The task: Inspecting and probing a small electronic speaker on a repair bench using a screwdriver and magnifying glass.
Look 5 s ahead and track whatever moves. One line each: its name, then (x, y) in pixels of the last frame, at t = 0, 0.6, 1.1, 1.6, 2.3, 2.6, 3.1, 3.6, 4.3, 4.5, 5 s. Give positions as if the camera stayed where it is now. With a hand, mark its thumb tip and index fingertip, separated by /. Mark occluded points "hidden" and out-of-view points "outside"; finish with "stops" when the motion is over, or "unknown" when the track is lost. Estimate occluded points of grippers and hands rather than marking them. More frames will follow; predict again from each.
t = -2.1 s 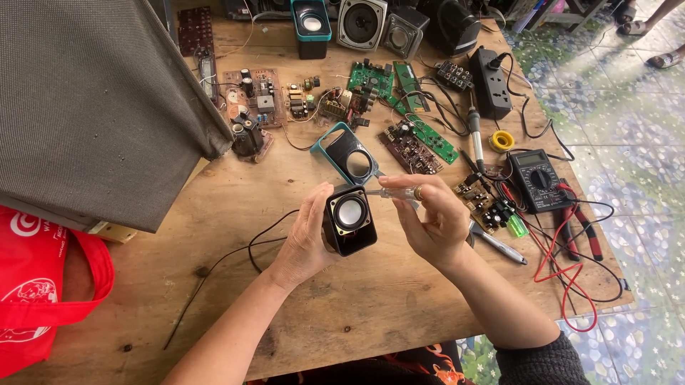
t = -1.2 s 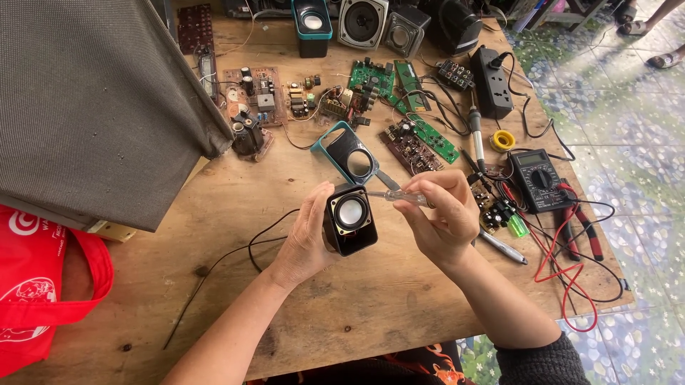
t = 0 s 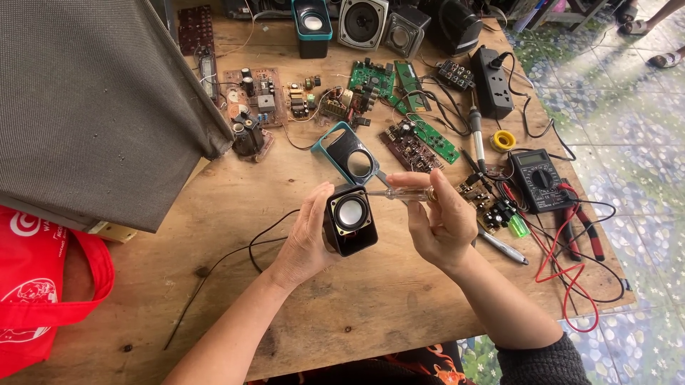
clear-handled screwdriver: (404, 194) (403, 194) (405, 191) (401, 193) (401, 191) (403, 193) (403, 192) (403, 193) (429, 192) (446, 180) (376, 201)
right hand: (408, 199)/(435, 167) (408, 200)/(431, 184) (402, 199)/(449, 162) (398, 199)/(428, 173) (405, 195)/(429, 170) (398, 198)/(425, 176) (391, 202)/(419, 179) (404, 196)/(426, 174) (435, 193)/(468, 157) (434, 181)/(434, 166) (363, 197)/(362, 193)

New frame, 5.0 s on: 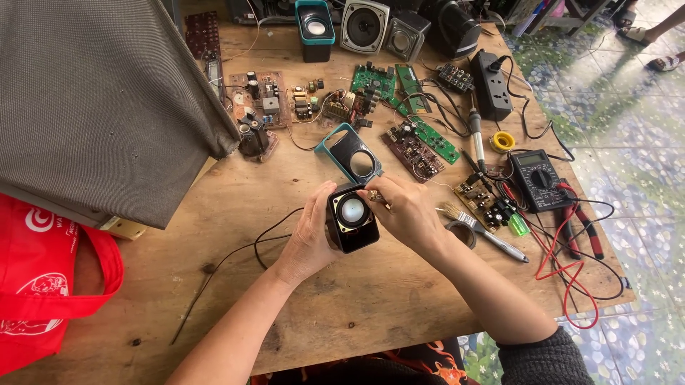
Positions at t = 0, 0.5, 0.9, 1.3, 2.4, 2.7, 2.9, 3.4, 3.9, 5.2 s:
clear-handled screwdriver: (379, 198) (381, 196) (379, 199) (379, 199) (389, 202) (427, 168) (461, 208) (418, 252) (414, 254) (410, 254)
right hand: (365, 195)/(365, 191) (364, 195)/(365, 181) (368, 199)/(360, 190) (371, 202)/(365, 191) (386, 211)/(384, 198) (417, 174)/(405, 169) (434, 224)/(427, 198) (437, 288)/(434, 272) (425, 283)/(424, 272) (425, 284)/(418, 284)

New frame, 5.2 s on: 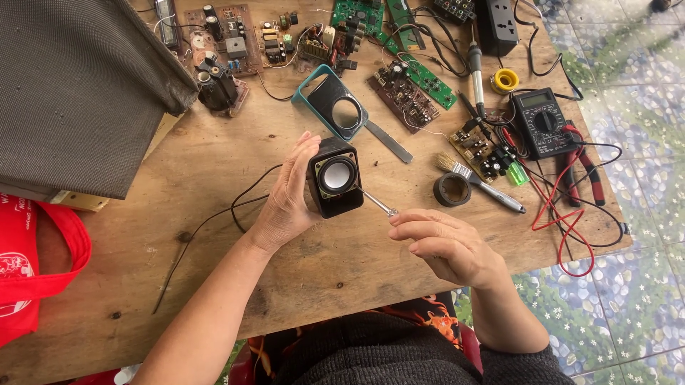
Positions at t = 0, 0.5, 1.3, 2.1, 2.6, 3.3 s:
clear-handled screwdriver: (397, 216) (394, 213) (399, 218) (403, 211) (401, 208) (406, 203)
right hand: (413, 248)/(405, 249) (409, 241)/(404, 243) (397, 229)/(408, 227) (407, 229)/(402, 226) (406, 224)/(430, 211) (410, 214)/(413, 208)

